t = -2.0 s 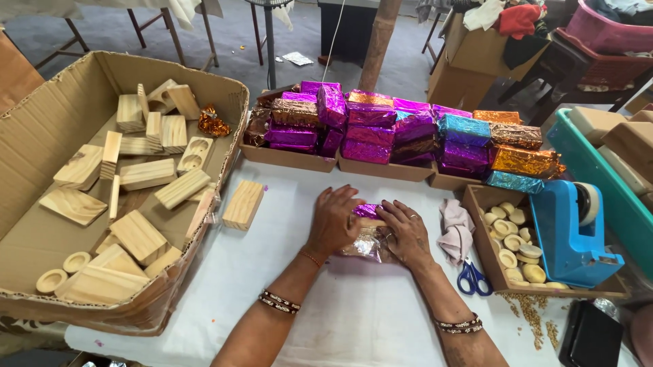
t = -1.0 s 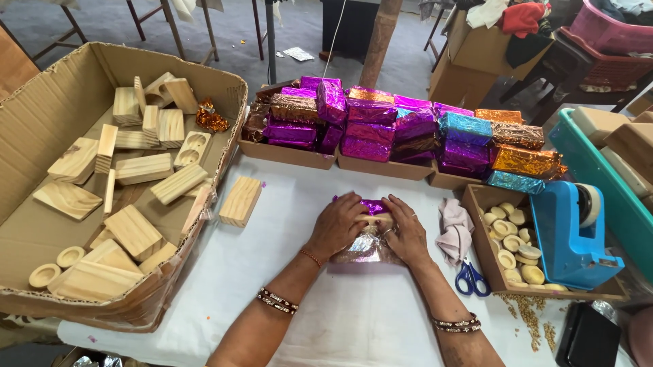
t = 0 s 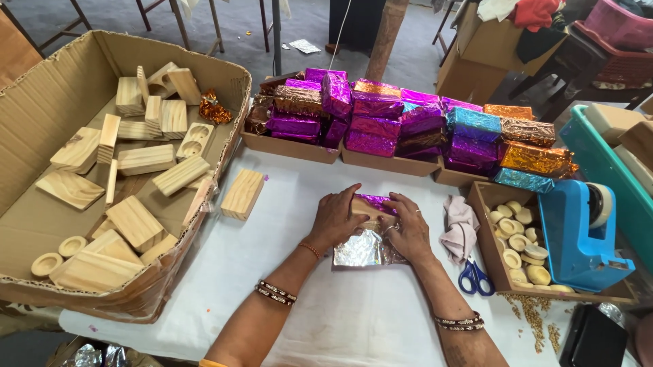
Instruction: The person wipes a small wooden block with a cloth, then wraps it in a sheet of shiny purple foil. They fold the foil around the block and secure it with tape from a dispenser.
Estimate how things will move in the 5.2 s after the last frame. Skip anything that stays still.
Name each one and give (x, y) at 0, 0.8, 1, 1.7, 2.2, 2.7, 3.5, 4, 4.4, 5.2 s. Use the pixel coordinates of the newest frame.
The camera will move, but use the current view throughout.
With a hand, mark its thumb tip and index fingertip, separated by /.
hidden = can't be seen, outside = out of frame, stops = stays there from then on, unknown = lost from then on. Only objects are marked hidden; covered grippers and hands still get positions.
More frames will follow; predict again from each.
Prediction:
shiny purple foil sheet: (369, 233) (372, 221) (371, 225) (373, 226) (377, 221) (374, 222) (379, 222) (374, 217) (378, 222) (379, 224)
small wooden block: (369, 210) (372, 217) (372, 218) (374, 220) (378, 219) (375, 218) (379, 217) (376, 212) (379, 216) (380, 217)
left hand: (367, 218)/(357, 186) (364, 219)/(362, 209) (365, 218)/(362, 211) (368, 218)/(369, 203) (363, 218)/(369, 212) (364, 217)/(370, 210) stops
right hand: (381, 219)/(385, 203) (387, 219)/(386, 209) (389, 222)/(382, 207) (386, 219)/(382, 213) (398, 212)/(396, 199) (391, 216)/(390, 202) (539, 249)/(540, 246) (611, 239)/(612, 241) (598, 237)/(593, 241) (609, 236)/(606, 237)

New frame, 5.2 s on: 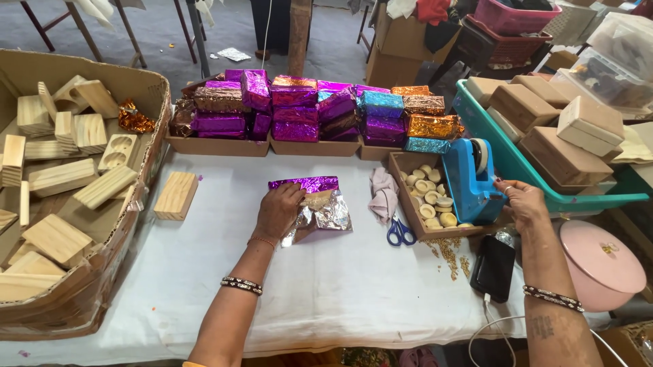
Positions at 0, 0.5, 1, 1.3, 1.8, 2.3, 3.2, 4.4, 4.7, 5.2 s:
right hand: (498, 181)/(497, 183) (499, 189)/(499, 188) (496, 199)/(504, 197) (494, 205)/(499, 202) (501, 195)/(497, 201) (494, 198)/(493, 205) (384, 182)/(380, 175) (311, 194)/(315, 202) (311, 196)/(314, 197) (348, 177)/(344, 189)

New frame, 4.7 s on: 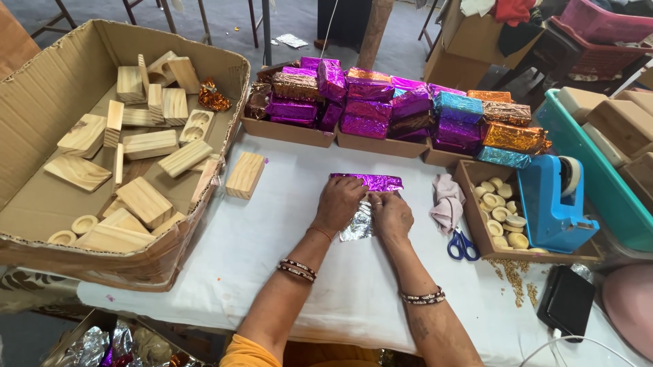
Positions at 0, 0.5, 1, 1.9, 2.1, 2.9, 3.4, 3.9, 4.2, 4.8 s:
left hand: (360, 195)/(365, 188) (362, 195)/(367, 178) (355, 188)/(354, 179) (369, 192)/(366, 193) (367, 189)/(364, 190) (353, 195)/(347, 182) (353, 186)/(343, 173) (358, 196)/(344, 186) (358, 197)/(348, 184) (357, 189)/(349, 184)
right hand: (373, 195)/(375, 196) (414, 181)/(408, 192) (432, 180)/(421, 180) (398, 191)/(399, 170) (380, 196)/(397, 164) (387, 190)/(384, 188) (390, 189)/(386, 189) (388, 190)/(383, 189) (390, 190)/(386, 183) (392, 188)/(388, 181)

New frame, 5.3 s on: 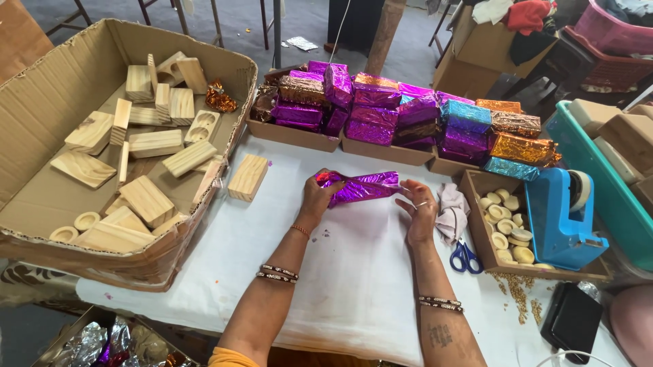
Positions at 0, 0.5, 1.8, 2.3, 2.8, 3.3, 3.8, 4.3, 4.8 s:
shiny purple foil sheet: (360, 188) (361, 189) (365, 201) (370, 196) (382, 193) (380, 189) (371, 201) (368, 205) (367, 206)
left hand: (344, 182)/(342, 182) (346, 184)/(343, 182) (354, 195)/(351, 192) (344, 179)/(344, 181) (359, 199)/(354, 184) (341, 178)/(340, 178) (365, 205)/(357, 187) (360, 201)/(359, 199) (358, 202)/(355, 191)
right hand: (419, 187)/(407, 182) (397, 195)/(396, 192) (387, 199)/(387, 192) (394, 196)/(395, 191) (406, 192)/(407, 188) (408, 192)/(409, 188) (385, 199)/(386, 195) (385, 202)/(385, 201) (386, 204)/(390, 196)

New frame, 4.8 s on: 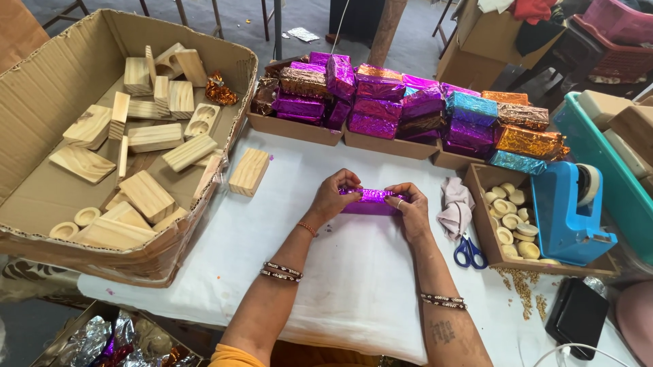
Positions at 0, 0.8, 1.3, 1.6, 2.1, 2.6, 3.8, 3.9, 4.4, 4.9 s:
shiny purple foil sheet: (370, 201) (375, 203) (374, 194) (359, 175) (360, 185) (363, 187) (373, 196) stops
left hand: (361, 197)/(358, 185) (377, 203)/(371, 186) (372, 200)/(367, 192) (358, 177)/(349, 173) (363, 184)/(355, 189) (351, 178)/(342, 171) (343, 183)/(347, 180) (351, 189)/(357, 177) (369, 205)/(369, 190) (370, 201)/(372, 184)
right hand: (389, 199)/(394, 191) (391, 201)/(395, 194) (394, 192)/(401, 179) (381, 194)/(385, 187) (358, 206)/(373, 181) (371, 204)/(378, 180) (379, 211)/(381, 189) (379, 211)/(381, 188) (379, 208)/(382, 186) (384, 204)/(380, 189)

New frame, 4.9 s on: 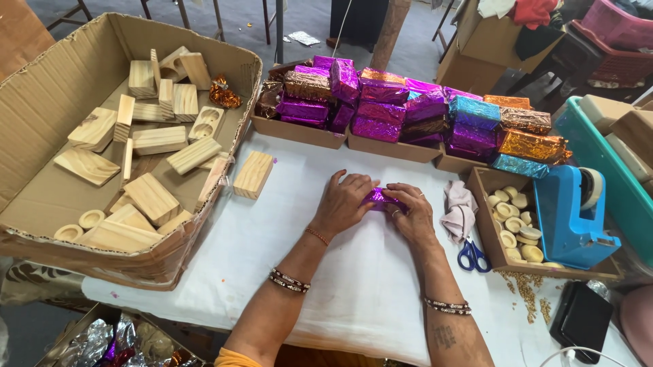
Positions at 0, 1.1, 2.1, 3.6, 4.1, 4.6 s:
right hand: (387, 206)/(383, 191) (419, 192)/(417, 187) (604, 221)/(606, 229) (593, 241)/(601, 244) (596, 239)/(600, 244) (600, 254)/(601, 253)

